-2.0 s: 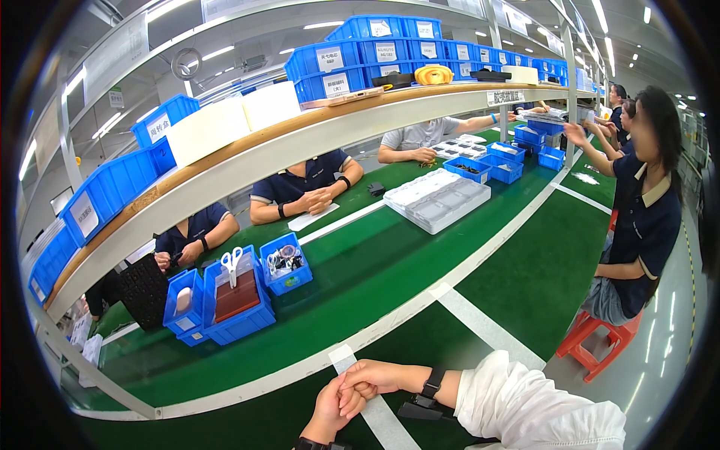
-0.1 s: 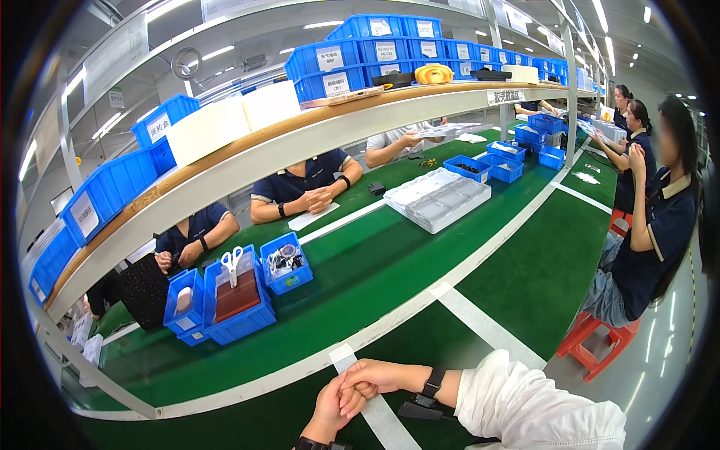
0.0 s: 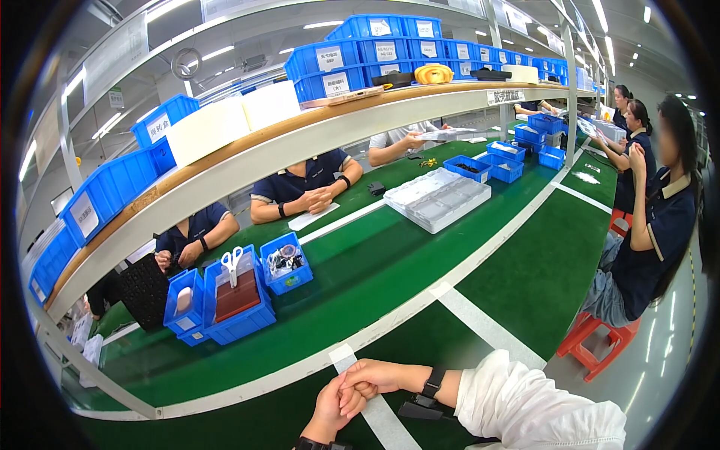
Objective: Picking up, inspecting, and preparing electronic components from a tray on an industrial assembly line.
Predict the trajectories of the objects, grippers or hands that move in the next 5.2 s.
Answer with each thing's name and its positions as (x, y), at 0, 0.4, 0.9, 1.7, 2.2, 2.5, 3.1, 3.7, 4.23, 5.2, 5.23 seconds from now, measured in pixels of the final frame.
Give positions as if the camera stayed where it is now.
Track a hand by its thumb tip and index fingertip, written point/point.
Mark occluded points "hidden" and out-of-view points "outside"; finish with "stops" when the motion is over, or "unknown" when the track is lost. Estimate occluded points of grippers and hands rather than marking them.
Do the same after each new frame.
white six-pocket plastic tray: (447, 134) (447, 134) (447, 134) (518, 229) (513, 230) (515, 222) (525, 210) (400, 336) (391, 322) (343, 330) (343, 331)
black L-shaped component: hidden hidden (550, 226) (550, 226) (550, 226) (553, 214) (570, 199) (459, 322) (411, 353) (343, 366) (344, 367)
left hand: (339, 372)/(336, 403) (341, 362)/(339, 392) (348, 363)/(347, 391) (339, 370)/(339, 394) (340, 371)/(342, 396) (342, 371)/(344, 395) (350, 369)/(352, 393) (351, 363)/(372, 355) (296, 356)/(305, 340) (300, 352)/(276, 346) (313, 357)/(281, 349)
right hand: (343, 382)/(349, 395) (344, 372)/(352, 385) (461, 275)/(480, 286) (548, 247)/(545, 257) (546, 243)/(544, 252) (549, 230)/(547, 231) (562, 219)/(555, 209) (440, 333)/(433, 320) (388, 389)/(376, 400) (409, 306)/(413, 294) (410, 302)/(414, 290)

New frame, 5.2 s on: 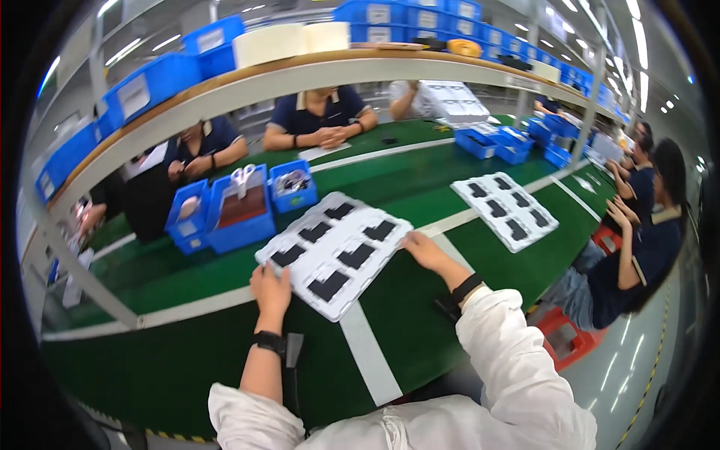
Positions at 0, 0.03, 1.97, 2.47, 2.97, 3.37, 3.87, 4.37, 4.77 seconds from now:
white six-pocket plastic tray: (334, 252) (334, 253) (352, 292) stops
black L-shaped component: (328, 286) (329, 287) (314, 333) (314, 333) (314, 333) (314, 333) (311, 337) (304, 334) (304, 327)
left hand: (288, 271)/(266, 262) (300, 276)/(271, 265) (247, 301)/(261, 302) (255, 303)/(266, 306) (305, 335)/(292, 314) (317, 351)/(300, 321) (305, 334)/(299, 323) (294, 325)/(287, 320) (294, 321)/(287, 317)
right hand: (397, 245)/(402, 237) (398, 241)/(404, 234) (463, 229)/(456, 235) (463, 230)/(456, 235) (463, 229)/(456, 235) (464, 228)/(458, 234) (464, 228)/(457, 234) (453, 229)/(444, 232) (479, 225)/(471, 226)

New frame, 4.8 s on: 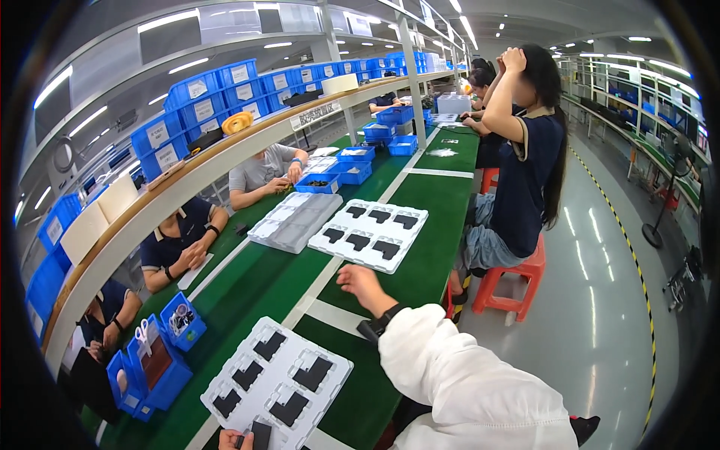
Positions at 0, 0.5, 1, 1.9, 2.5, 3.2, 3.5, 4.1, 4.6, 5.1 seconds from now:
black L-shaped component: (260, 435) (261, 436) (266, 435) (269, 438) (270, 436) hidden hidden (267, 432) (280, 429) (265, 435)
left hand: (251, 434)/(244, 434) (251, 437)/(246, 435) (253, 439)/(249, 436) (257, 442)/(253, 439) (257, 447)/(252, 440) outside/(249, 439) (245, 447)/(243, 438) (250, 440)/(244, 432) (266, 436)/(260, 425) (251, 440)/(248, 431)
right hand: (352, 266)/(346, 271) (433, 249)/(428, 252) (422, 263)/(419, 268) (399, 283)/(396, 289) (397, 284)/(395, 289) (445, 238)/(441, 241) (447, 238)/(443, 241) (442, 241)/(438, 242) (465, 237)/(460, 237) (442, 242)/(437, 240)

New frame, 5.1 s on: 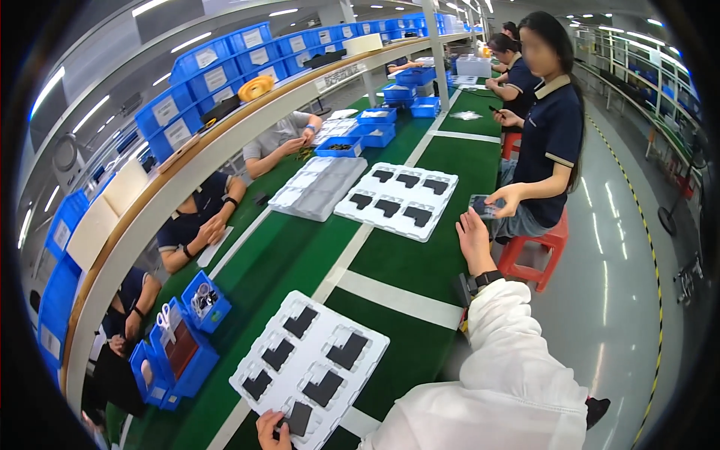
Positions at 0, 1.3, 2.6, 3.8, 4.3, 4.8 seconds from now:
white six-pocket plastic tray: (309, 368) (309, 368) (279, 355) stops
black L-shaped component: (298, 418) hidden (271, 400) stops
stack of clear films with black stickers: (486, 206) (287, 439) (266, 449) outside stops
left hand: (285, 425)/(281, 417) outside/(264, 443) outside/(252, 444) (298, 435)/(255, 422) (319, 428)/(312, 421) (320, 426)/(309, 416)
right hand: (472, 212)/(466, 210) (292, 435)/(291, 434) (329, 367)/(294, 327) (299, 421)/(295, 413) (315, 417)/(310, 409) (325, 396)/(322, 395)

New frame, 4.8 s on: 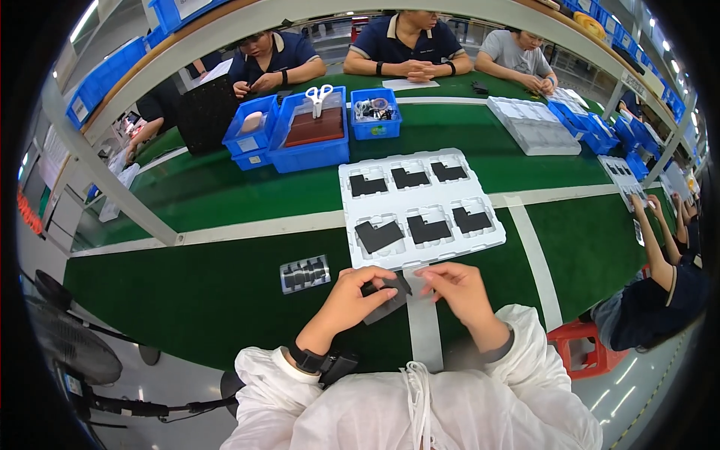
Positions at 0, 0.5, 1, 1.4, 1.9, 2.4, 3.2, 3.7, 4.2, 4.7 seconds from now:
black L-shaped component: (379, 235) (379, 235) (379, 235) (374, 233) (401, 276) (414, 294) (415, 301) (412, 306) (420, 303) (441, 289)
single clear film with black sticker: (387, 297) (417, 315) (395, 326) stops
small clear backing strip: (419, 279) (524, 237) hidden hidden hidden hidden hidden hidden hidden (519, 253)
left hand: (394, 295)/(393, 279) (405, 306)/(405, 288) (367, 262)/(343, 233) (362, 235)/(351, 217) (378, 262)/(376, 241) (376, 265)/(396, 266) (364, 265)/(411, 249) (375, 277)/(420, 266) (407, 300)/(393, 245) (402, 296)/(393, 253)
right hand: (430, 276)/(425, 272) (521, 242)/(528, 232) (484, 249)/(493, 222) (510, 199)/(497, 192) (419, 274)/(410, 268) (440, 286)/(424, 281) (437, 296)/(429, 299) (439, 299)/(431, 303) (475, 295)/(433, 304) (495, 281)/(426, 273)

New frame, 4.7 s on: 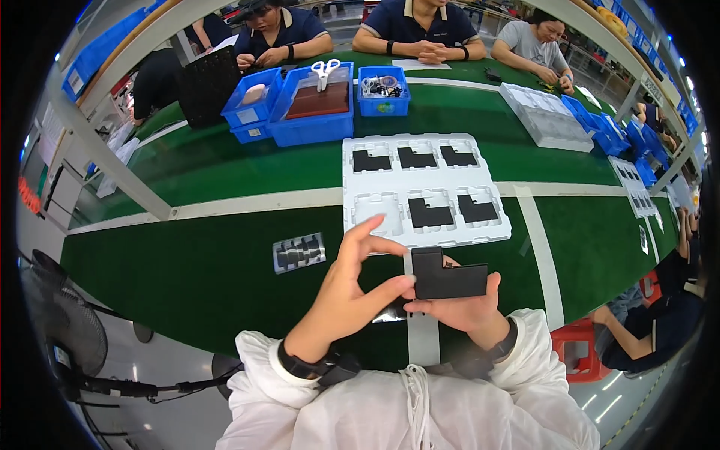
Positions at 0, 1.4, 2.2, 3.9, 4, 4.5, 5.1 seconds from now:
black L-shaped component: (446, 278) (446, 271) (449, 298) hidden hidden hidden (447, 302)
single clear film with black sticker: (390, 312) (399, 296) stops
left hand: (402, 282)/(395, 234) (392, 333)/(410, 307) stops
right hand: (503, 274)/(429, 259) (447, 297)/(436, 258) (451, 320)/(436, 288) unknown

